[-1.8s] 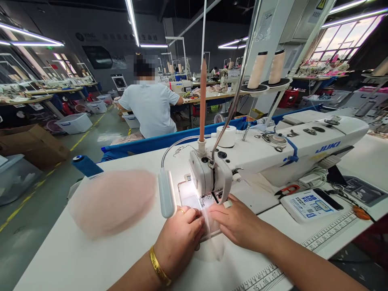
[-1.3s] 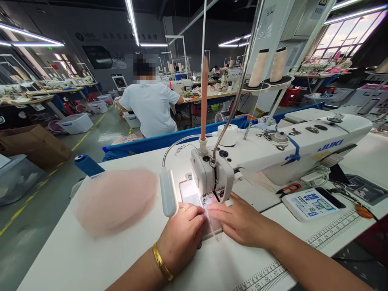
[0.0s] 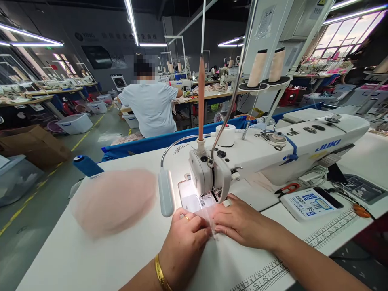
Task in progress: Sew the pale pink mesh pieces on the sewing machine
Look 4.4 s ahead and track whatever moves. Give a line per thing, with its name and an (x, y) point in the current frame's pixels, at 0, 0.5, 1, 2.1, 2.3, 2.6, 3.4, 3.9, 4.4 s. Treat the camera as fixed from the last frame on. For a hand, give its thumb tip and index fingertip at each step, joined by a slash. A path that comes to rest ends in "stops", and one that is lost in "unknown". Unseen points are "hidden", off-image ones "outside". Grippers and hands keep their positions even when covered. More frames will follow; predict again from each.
pale pink sheer mesh piece: (210, 228) (206, 214) (205, 207) (199, 199) (196, 197) (194, 205) (200, 224) (209, 239) (209, 238)
left hand: (206, 228)/(211, 237) (201, 214)/(207, 220) (202, 208)/(206, 217) (197, 208)/(202, 212) (195, 206)/(199, 203) (193, 225)/(191, 216) (184, 215)/(187, 220) (194, 218)/(205, 207) (195, 215)/(205, 216)
right hand: (216, 225)/(222, 231) (213, 223)/(214, 217) (213, 209)/(209, 210) (217, 207)/(209, 206) (215, 205)/(208, 202) (211, 219)/(200, 218) (211, 260)/(206, 249) (212, 215)/(212, 222) (212, 218)/(210, 216)

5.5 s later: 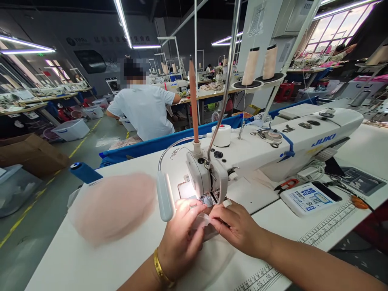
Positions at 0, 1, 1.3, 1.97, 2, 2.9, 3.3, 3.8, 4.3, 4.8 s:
left hand: (198, 223)/(208, 209) (196, 217)/(205, 220) (196, 220)/(206, 215) (198, 221)/(207, 220) (198, 220)/(208, 220) (195, 219)/(206, 221) (195, 220)/(206, 223) (197, 220)/(206, 221) (198, 220)/(207, 217) (195, 220)/(205, 223)

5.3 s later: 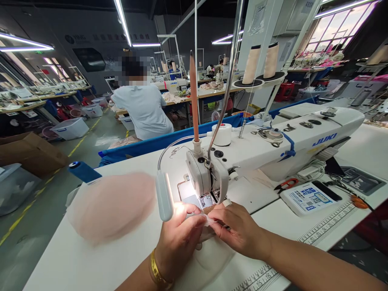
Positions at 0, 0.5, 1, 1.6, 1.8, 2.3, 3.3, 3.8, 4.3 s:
pale pink sheer mesh piece: (210, 241) (210, 241) (212, 245) (211, 246) (213, 251) outside (216, 247) (217, 241) (217, 243)
left hand: (194, 220)/(205, 220) (194, 220)/(205, 221) (199, 223)/(211, 215) (196, 220)/(203, 226) (197, 222)/(205, 226) outside (202, 221)/(207, 224) (202, 221)/(208, 214) (204, 222)/(207, 216)
right hand: (213, 220)/(210, 223) (213, 220)/(213, 225) (216, 223)/(213, 229) (215, 224)/(211, 227) (215, 225)/(208, 227) (243, 287)/outside (213, 215)/(208, 220) (214, 206)/(207, 207) (215, 221)/(209, 220)

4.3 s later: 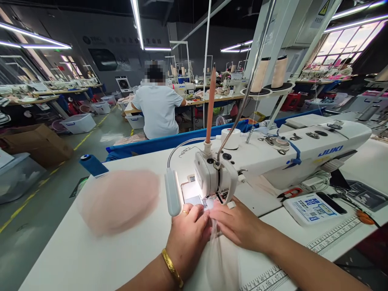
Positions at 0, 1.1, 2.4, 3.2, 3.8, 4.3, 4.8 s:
pale pink sheer mesh piece: (218, 244) (216, 218) (212, 228) (208, 221) (206, 215) (206, 218) (208, 215)
left hand: (206, 223)/(210, 217) (207, 214)/(209, 221) (202, 217)/(209, 220) (200, 213)/(204, 217) (199, 214)/(195, 212) (199, 234)/(204, 233) (205, 228)/(210, 234)
right hand: (217, 223)/(211, 221) (220, 204)/(220, 218) (214, 228)/(219, 226) (211, 222)/(213, 217) (217, 216)/(213, 208) (220, 223)/(217, 228) (223, 223)/(219, 229)

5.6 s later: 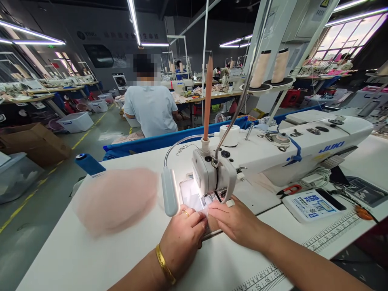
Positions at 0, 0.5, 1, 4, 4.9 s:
pale pink sheer mesh piece: (203, 209) (195, 193) (192, 205) hidden hidden
pale pink sheer mesh piece: hidden hidden hidden (235, 226) (220, 251)
left hand: (199, 223)/(206, 230) (198, 209)/(202, 213) (184, 221)/(185, 229) unknown
right hand: (221, 216)/(209, 216) (219, 210)/(206, 203) (215, 226)/(200, 220) (254, 255)/(239, 251) (214, 234)/(225, 237)

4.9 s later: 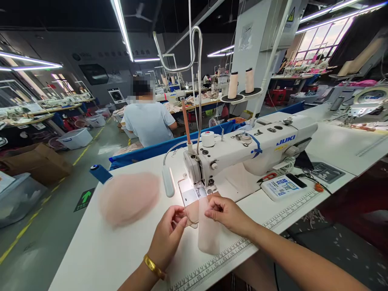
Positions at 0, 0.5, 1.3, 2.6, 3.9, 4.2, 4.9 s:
pale pink sheer mesh piece: (209, 224) (210, 226) (194, 226) (204, 227) (203, 231) (203, 216) (202, 235)
left hand: (193, 216)/(189, 215) (196, 216)/(192, 225) (172, 212)/(169, 209) (199, 204)/(197, 211) (202, 208)/(196, 211) (209, 221)/(207, 218) (203, 214)/(201, 218)
right hand: (204, 212)/(213, 215) (205, 207)/(214, 215) (207, 225)/(196, 203) (202, 203)/(203, 206) (204, 208)/(207, 213) unknown

